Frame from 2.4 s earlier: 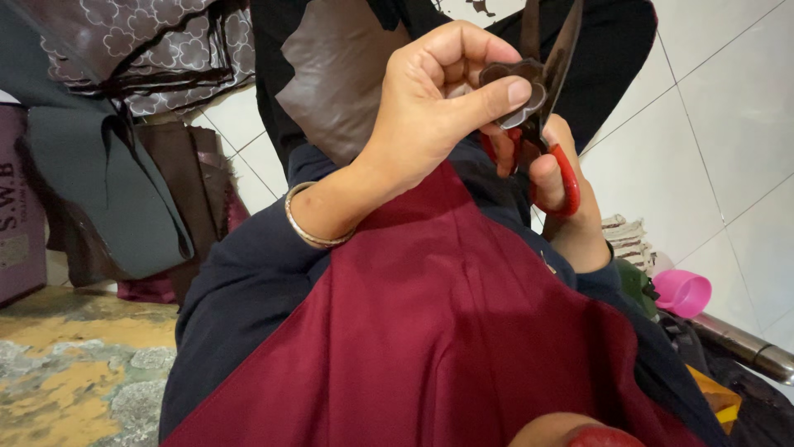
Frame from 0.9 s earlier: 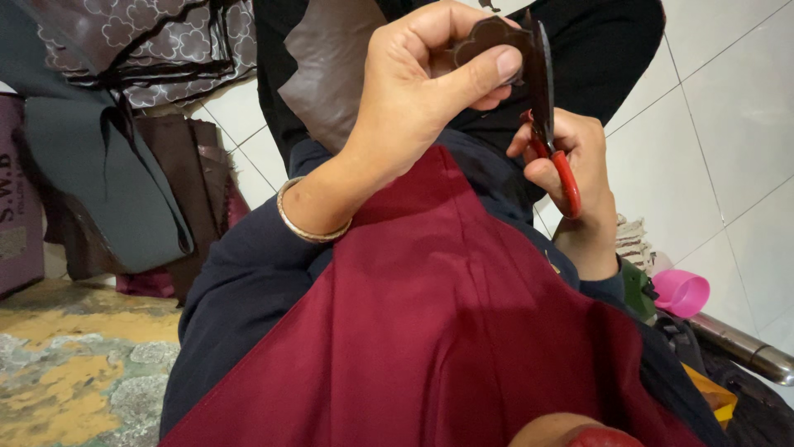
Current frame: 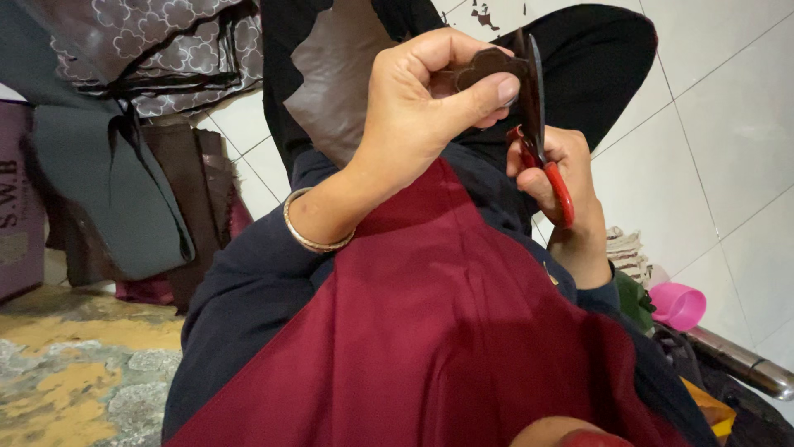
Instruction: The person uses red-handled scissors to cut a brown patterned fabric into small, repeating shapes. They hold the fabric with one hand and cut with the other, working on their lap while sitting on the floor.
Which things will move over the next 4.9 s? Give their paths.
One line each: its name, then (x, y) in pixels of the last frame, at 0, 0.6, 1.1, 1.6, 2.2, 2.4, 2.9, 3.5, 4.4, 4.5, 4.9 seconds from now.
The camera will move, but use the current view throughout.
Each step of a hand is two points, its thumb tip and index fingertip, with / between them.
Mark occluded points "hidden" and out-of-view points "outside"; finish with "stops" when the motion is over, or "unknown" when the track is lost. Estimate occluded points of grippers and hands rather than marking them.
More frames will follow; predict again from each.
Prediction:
red-handled scissors: (536, 147) (469, 177) (460, 184) (470, 167) (455, 169) (445, 151) (423, 143) (362, 155) (206, 290) (198, 281) (211, 254)
small brown flower-shaped fabric cutout: (491, 73) (409, 133) (397, 137) (405, 122) (391, 133) (392, 149) (379, 164) (330, 175) hidden hidden hidden
left hand: (507, 86)/(509, 65) (421, 141)/(421, 126) (408, 145)/(408, 136) (416, 128)/(415, 121) (398, 136)/(400, 122) (393, 151)/(395, 139) (370, 139)/(377, 140) (310, 138)/(314, 147) unknown
right hand: (524, 185)/(515, 168) (458, 208)/(465, 198) (456, 219)/(454, 196) (463, 198)/(470, 187) (442, 205)/(429, 168) (407, 164)/(407, 154) (392, 158)/(396, 152) (340, 171)/(341, 166) (196, 273)/(187, 266) (189, 260)/(176, 257) (204, 235)/(189, 233)

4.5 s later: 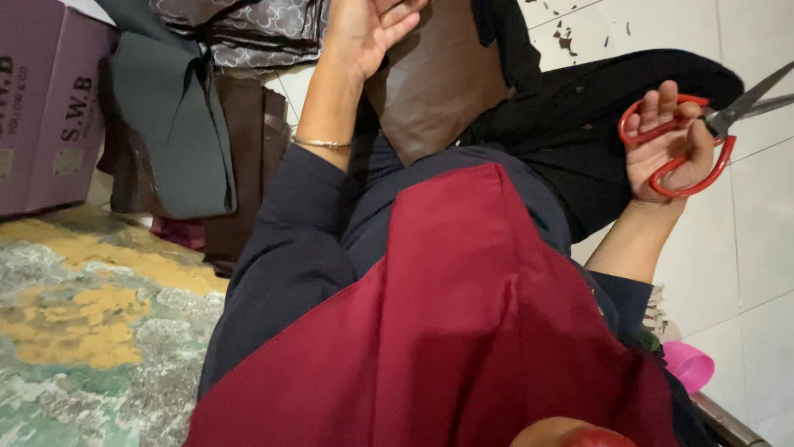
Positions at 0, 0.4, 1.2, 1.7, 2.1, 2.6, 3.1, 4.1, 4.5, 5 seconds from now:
red-handled scissors: (715, 124) (719, 96) (681, 32) (578, 60) outside outside outside outside outside outside
brown flower-patterned fabric sheet: (437, 79) (437, 79) (421, 6) (475, 34) outside outside outside outside outside outside
right hand: (711, 91)/(699, 80) (716, 67)/(701, 57) (655, 9)/(640, 1) (550, 60)/(535, 13) outside outside outside outside outside outside

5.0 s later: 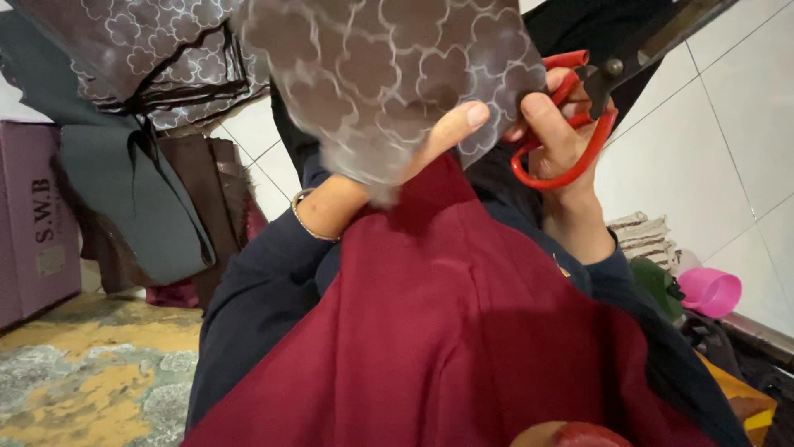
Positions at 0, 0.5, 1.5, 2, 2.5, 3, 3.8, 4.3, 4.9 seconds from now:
red-handled scissors: (600, 79) (672, 87) (701, 88) (658, 84) (670, 106) (557, 137) (552, 143) (555, 142) (563, 142)
brown flower-patterned fabric sheet: (399, 72) (471, 61) (513, 48) (536, 45) (553, 51) (480, 37) (481, 46) (486, 50) (505, 51)
left hand: (476, 105)/(474, 81) (467, 96)/(489, 105) (461, 121)/(506, 70) (502, 100)/(528, 56) (495, 84)/(513, 37) (475, 59)/(477, 36) (507, 80)/(502, 64) (513, 78)/(506, 78) (521, 88)/(514, 86)
right hand: (538, 100)/(533, 94) (597, 92)/(601, 85) (635, 72)/(657, 64) (605, 110)/(622, 61) (593, 94)/(650, 36) (539, 165)/(541, 143) (540, 171)/(529, 163) (542, 172)/(538, 171) (553, 169)/(539, 168)

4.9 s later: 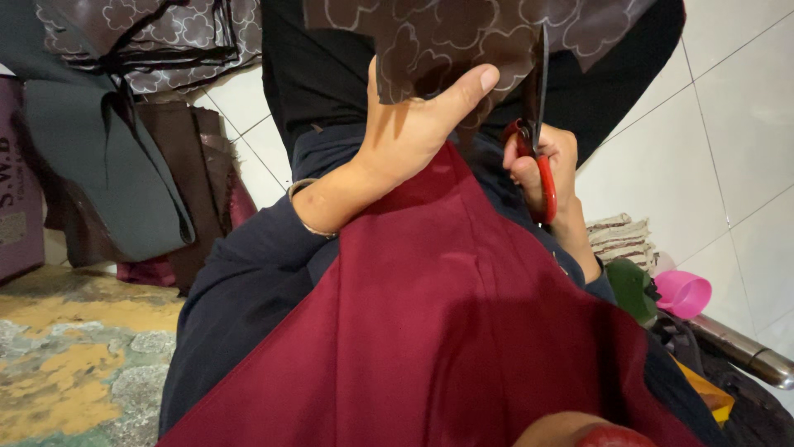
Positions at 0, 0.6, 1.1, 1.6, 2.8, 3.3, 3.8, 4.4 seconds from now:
red-handled scissors: (533, 137) (541, 134) (543, 136) (556, 131) (582, 127) (588, 132) stops
brown flower-patterned fabric sheet: (471, 35) (484, 33) (500, 39) (521, 43) (508, 47) (509, 45) (518, 42) (534, 42)
left hand: (487, 76)/(480, 73) (488, 77)/(484, 57) (494, 87)/(487, 71) (499, 98)/(493, 82) (495, 99)/(496, 58) (497, 93)/(492, 21) (487, 101)/(488, 0) (480, 87)/(481, 54)
right hand: (520, 164)/(510, 161) (523, 167)/(522, 164) (528, 169)/(523, 157) (544, 171)/(544, 159) (580, 171)/(587, 153) (597, 168)/(578, 153) (598, 174)/(587, 162) (588, 177)/(591, 165)

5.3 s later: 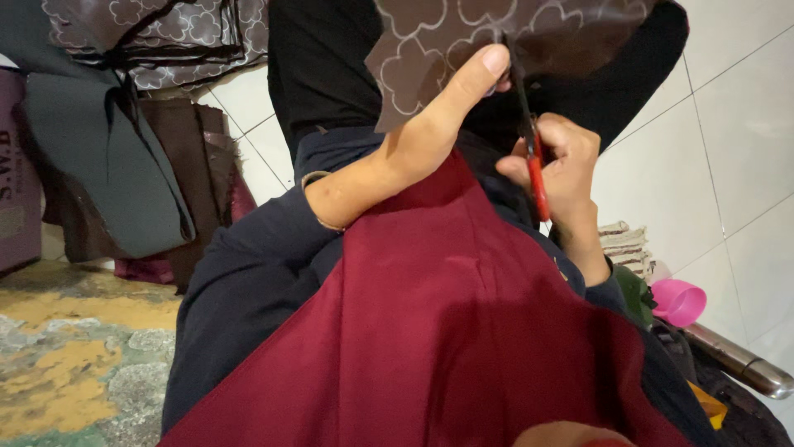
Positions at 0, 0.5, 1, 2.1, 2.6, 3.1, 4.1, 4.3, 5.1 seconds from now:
red-handled scissors: (530, 133) (559, 163) (565, 166) (538, 152) (539, 149) (540, 147) (546, 152) (546, 150) (565, 148)
brown flower-patterned fabric sheet: (496, 27) (505, 33) (506, 32) (487, 29) (494, 27) (488, 28) (497, 44) (494, 44) (503, 46)
left hand: (499, 72)/(514, 81) (511, 76)/(521, 73) (508, 77)/(522, 75) (512, 68)/(511, 63) (516, 69)/(518, 61) (517, 70)/(516, 61) (527, 93)/(524, 96) (527, 93)/(525, 93) (529, 99)/(521, 107)
right hand: (496, 167)/(528, 155) (560, 205)/(544, 194) (564, 207)/(557, 193) (533, 190)/(523, 177) (527, 186)/(527, 176) (531, 181)/(525, 169) (537, 187)/(532, 172) (535, 186)/(531, 171) (550, 190)/(558, 167)

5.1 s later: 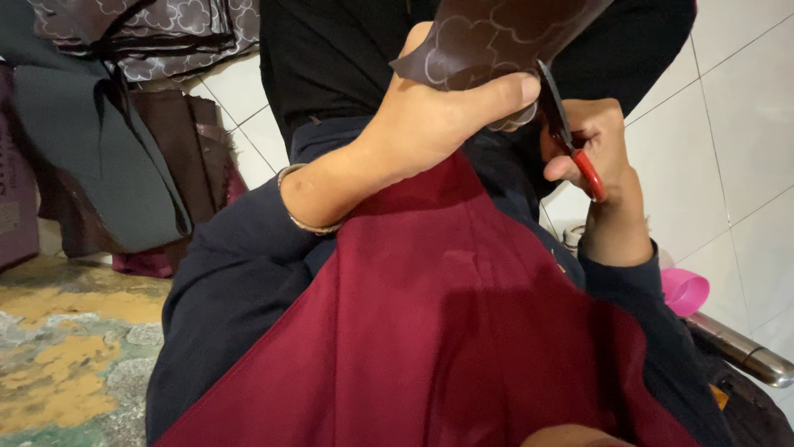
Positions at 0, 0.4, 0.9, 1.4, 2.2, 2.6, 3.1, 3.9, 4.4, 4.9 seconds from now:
red-handled scissors: (566, 137) (582, 137) (590, 131) (581, 139) (531, 134) (542, 152) (540, 152) (533, 149) (537, 139) (536, 139)
brown flower-patterned fabric sheet: (502, 34) (533, 36) (547, 32) (555, 29) (502, 11) (512, 9) (515, 4) (519, 9) (537, 2) (542, 7)
left hand: (529, 87)/(521, 96) (528, 103)/(528, 94) (526, 98)/(526, 64) (509, 100)/(509, 83) (509, 29)/(505, 18) (513, 50)/(511, 10) (520, 65)/(512, 1) (524, 66)/(516, 16) (531, 45)/(525, 21) (530, 41)/(501, 19)
right hand: (550, 179)/(558, 155) (562, 182)/(582, 148) (580, 179)/(581, 151) (574, 182)/(589, 163) (508, 160)/(517, 170) (522, 181)/(518, 185) (528, 182)/(516, 183) (527, 180)/(514, 175) (522, 175)/(517, 174) (526, 173)/(516, 175)

